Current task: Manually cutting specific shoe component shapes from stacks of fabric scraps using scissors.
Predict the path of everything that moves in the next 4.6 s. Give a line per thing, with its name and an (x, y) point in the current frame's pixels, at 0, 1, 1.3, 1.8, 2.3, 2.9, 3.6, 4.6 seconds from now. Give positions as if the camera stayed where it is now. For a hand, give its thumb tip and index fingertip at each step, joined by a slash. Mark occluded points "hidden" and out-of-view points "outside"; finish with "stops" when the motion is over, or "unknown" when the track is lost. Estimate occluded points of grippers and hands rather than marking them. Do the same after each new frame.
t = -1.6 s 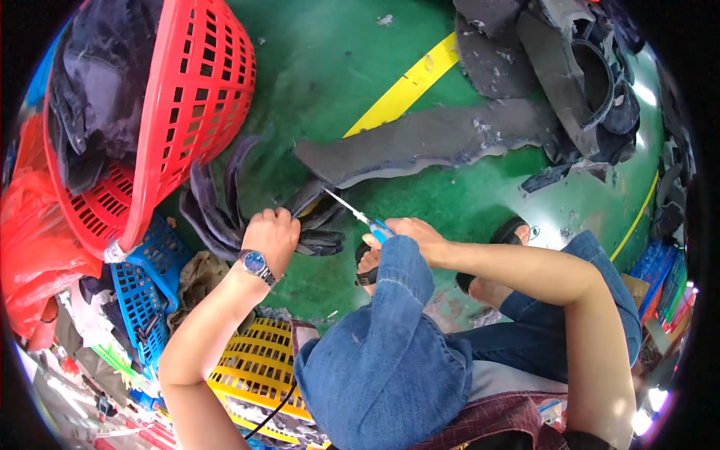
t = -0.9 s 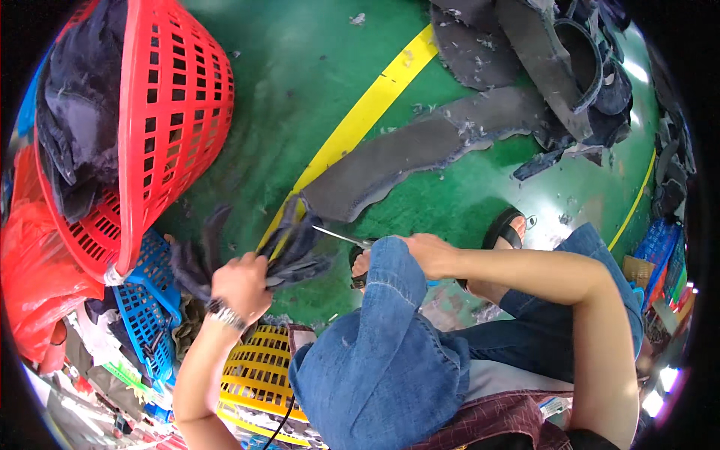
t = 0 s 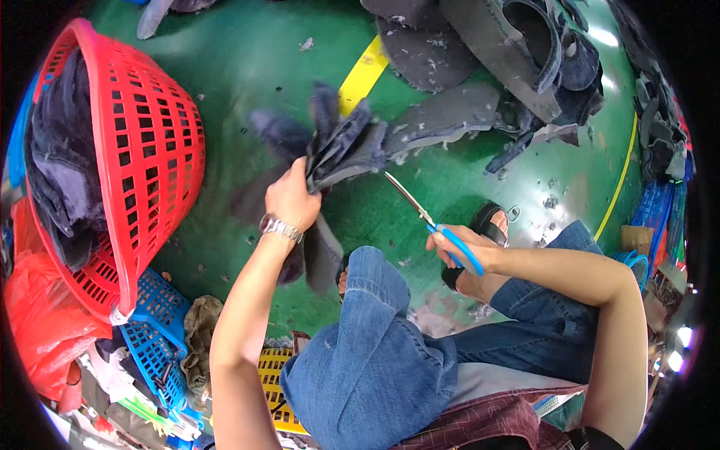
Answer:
blue-handled scissors: (434, 227) (394, 222) (390, 214) (383, 221) (452, 205) (530, 144) (368, 247) (439, 215)
bunch of dark fabric pieces: (309, 174) (295, 211) (280, 223) hidden (63, 134) (69, 165) stops
bunch of grey and navy fabric pieces: (439, 118) (439, 118) (439, 118) (439, 118) (439, 118) (401, 127) (286, 247) (271, 156)
left hand: (310, 188)/(303, 159) (298, 228)/(280, 200) (285, 240)/(266, 218) unknown
right hand: (431, 235)/(429, 252) (394, 209)/(393, 250) (386, 207)/(388, 243) (373, 216)/(378, 244) (449, 207)/(445, 221) (515, 153)/(523, 159) (360, 254)/(378, 271) (428, 215)/(438, 241)

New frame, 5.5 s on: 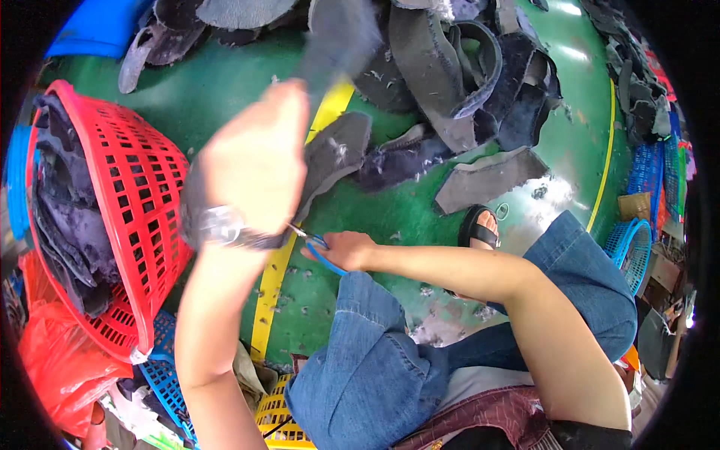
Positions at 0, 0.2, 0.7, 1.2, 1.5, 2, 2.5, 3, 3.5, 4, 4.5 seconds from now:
blue-handled scissors: (315, 244) (351, 251) (392, 189) (367, 221) (465, 103) (456, 23) (405, 238) (403, 227) (435, 223) (483, 216) (362, 278)
bunch of grey and navy fabric pieces: (298, 124) (293, 179) (300, 148) (278, 230) (378, 176) (331, 223) (340, 258) (332, 265) (368, 277) (310, 243) (261, 297)
bunch of grey curved fabric pieces: hidden hidden hidden hidden hidden (427, 149) (395, 197) (395, 197) (395, 197) (437, 110) (362, 181)
chain of long dark fabric strips: (472, 79) (472, 79) (472, 79) (472, 79) (462, 72) (468, 59) stops
left hand: (286, 127)/(289, 96) (316, 173)/(317, 153) (303, 164)/(298, 134) (265, 242)/(264, 219) (377, 178)/(393, 167) (318, 236)/(312, 227) (330, 274)/(332, 262) (318, 279)/(321, 248) (360, 295)/(367, 277) (308, 258)/(312, 238) (271, 316)/(269, 308)
right hand: (309, 251)/(336, 249) (334, 249)/(363, 261) (387, 178)/(385, 213) (363, 218)/(370, 246) (447, 123)/(460, 105) (464, 41)/(464, 16) (408, 258)/(421, 251) (395, 235)/(422, 251) (430, 242)/(442, 231) (470, 227)/(476, 215) (360, 291)/(381, 294)

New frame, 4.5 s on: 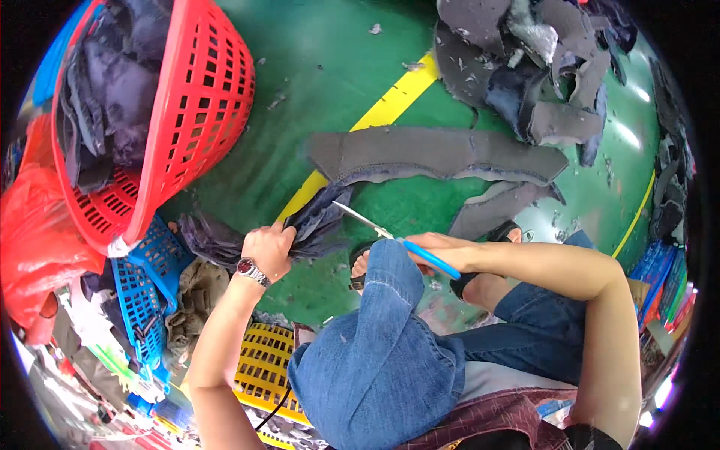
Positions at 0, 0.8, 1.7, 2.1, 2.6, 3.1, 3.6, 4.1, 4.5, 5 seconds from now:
blue-handled scissors: (402, 242) (353, 226) (369, 198) (432, 236) (540, 236) (402, 215) (378, 219) (495, 196) (451, 180) (411, 193)
bunch of grey and navy fabric pieces: (276, 231) (261, 255) (56, 242) (125, 62) (103, 80) stops
bunch of grey curved fabric pieces: (433, 154) (433, 154) (433, 154) (433, 154) (423, 140) (356, 164) (331, 178) (409, 148) (371, 177) (304, 215)
left hand: (283, 252)/(285, 242) (264, 282)/(262, 265) (48, 287)/(36, 265) (110, 71)/(78, 59) (360, 163)/(372, 138) (331, 197)/(328, 173) (304, 205)/(292, 187) (416, 159)/(416, 147) (370, 194)/(370, 186) (315, 227)/(316, 224)
right hand: (398, 254)/(412, 266) (350, 241)/(364, 242) (354, 207)/(370, 229) (423, 251)/(440, 246) (532, 233)/(545, 230) (402, 210)/(392, 241) (372, 224)/(384, 244) (487, 201)/(503, 199) (448, 190)/(464, 198) (404, 202)/(435, 212)

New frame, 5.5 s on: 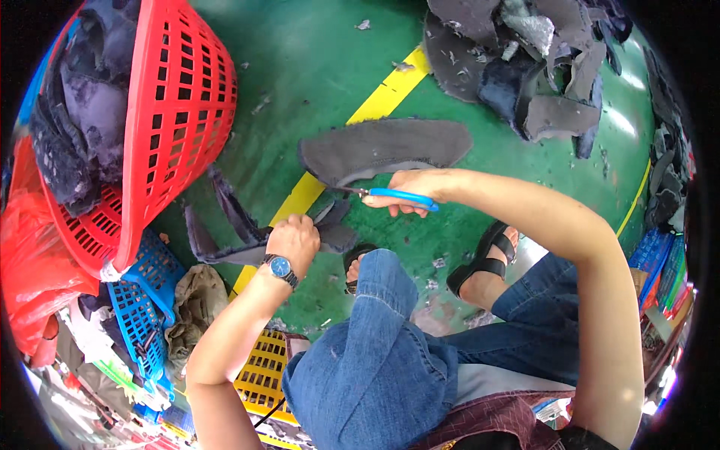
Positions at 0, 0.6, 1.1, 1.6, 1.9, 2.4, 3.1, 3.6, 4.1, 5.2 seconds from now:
blue-handled scissors: (380, 193) (495, 217) (566, 133) (597, 152) (602, 181) (598, 345) (602, 171) (642, 181) (580, 125) (486, 95)
bunch of grey curved fabric pieces: (287, 231) (372, 136) (182, 58) (87, 92) (80, 84) stops
chain of long dark fabric strips: (551, 81) (551, 81) (551, 81) (576, 86) (584, 93) (575, 172) (577, 116) (635, 119) (637, 71) (604, 21)
heap of rounded grey plush pieces: outside outside outside outside outside outside (489, 18) (482, 4) outside (419, 33)
left hand: (304, 240)/(303, 240) (398, 167)/(398, 152) (185, 54)/(167, 8) (105, 152)/(99, 134) (69, 76)/(67, 50) (501, 84)/(527, 58) (478, 59)/(503, 13) (501, 26)/outside (483, 76)/(469, 83) (297, 35)/outside
right hand: (368, 203)/(403, 217) (491, 221)/(498, 241) (561, 146)/(564, 142) (586, 143)/(594, 157) (594, 168)/(595, 170) (593, 342)/(593, 345) (593, 159)/(592, 170) (627, 179)/(633, 176) (580, 133)/(583, 124) (505, 110)/(502, 90)

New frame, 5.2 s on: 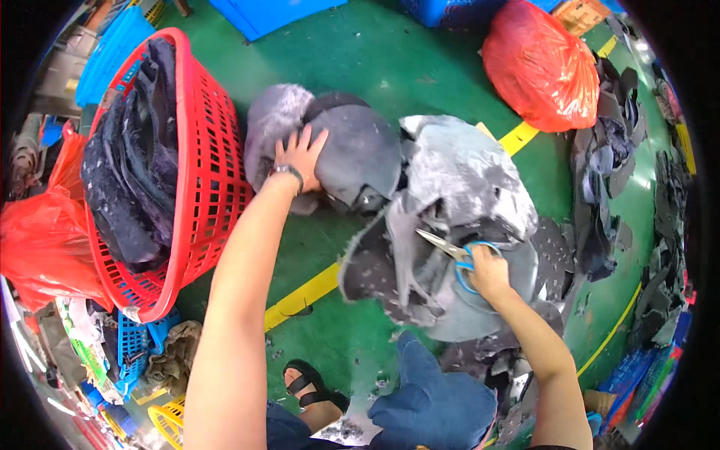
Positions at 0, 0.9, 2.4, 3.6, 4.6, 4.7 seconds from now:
blue-handled scissors: (459, 254) (571, 192) hidden (465, 157) (602, 326) (600, 311)
heap of rounded grey plush pieces: (405, 202) (385, 344) (407, 234) (397, 217) (425, 157) (423, 155)
left hand: (311, 177)/(323, 131) (186, 340)/(186, 332) (288, 263)/(293, 228) (214, 33)/(215, 36) outside outside
right hand: (474, 269)/(475, 251) (565, 210)/(569, 187) unknown

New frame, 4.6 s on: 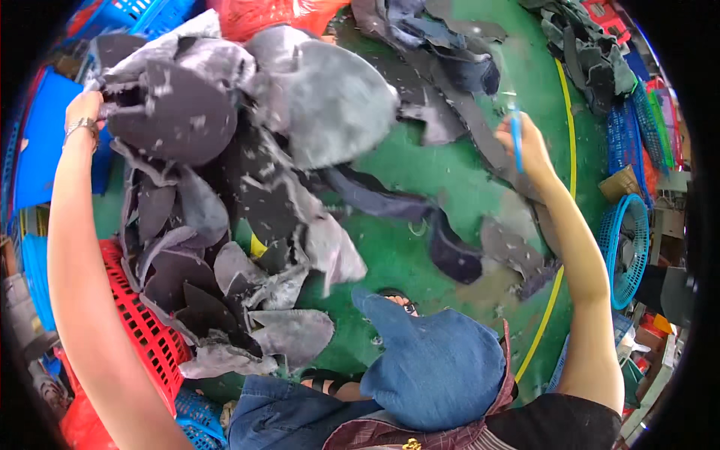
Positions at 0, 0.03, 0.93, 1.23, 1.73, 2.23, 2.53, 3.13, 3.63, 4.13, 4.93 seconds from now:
blue-handled scissors: (515, 126) (497, 116) (441, 219) (532, 183) (581, 201) (398, 117) (342, 72) (300, 237) (327, 159) (366, 67) (237, 227)
heap of rounded grey plush pieces: (225, 169) (223, 169) (200, 190) (204, 208) (252, 217) (259, 199) (261, 199) (228, 214) (249, 203) (227, 203) (255, 281)
left hand: (105, 88)/(101, 93) (102, 89)/(99, 90) (69, 209)/(65, 200) (42, 255)/(36, 250) (49, 265)/(45, 266) (127, 213)/(126, 197) (229, 213)/(199, 150) (172, 239)/(160, 216) (320, 145)/(319, 134) (166, 221)/(174, 220) (275, 370)/(264, 364)
right hand: (492, 137)/(500, 127) (482, 131)/(491, 118) (447, 230)/(453, 220) (543, 199)/(545, 184) (584, 206)/(587, 202) (405, 129)/(411, 115) (327, 102)/(331, 79) (314, 247)/(317, 231) (312, 281)/(301, 270) (385, 82)/(373, 77) (230, 219)/(227, 208)

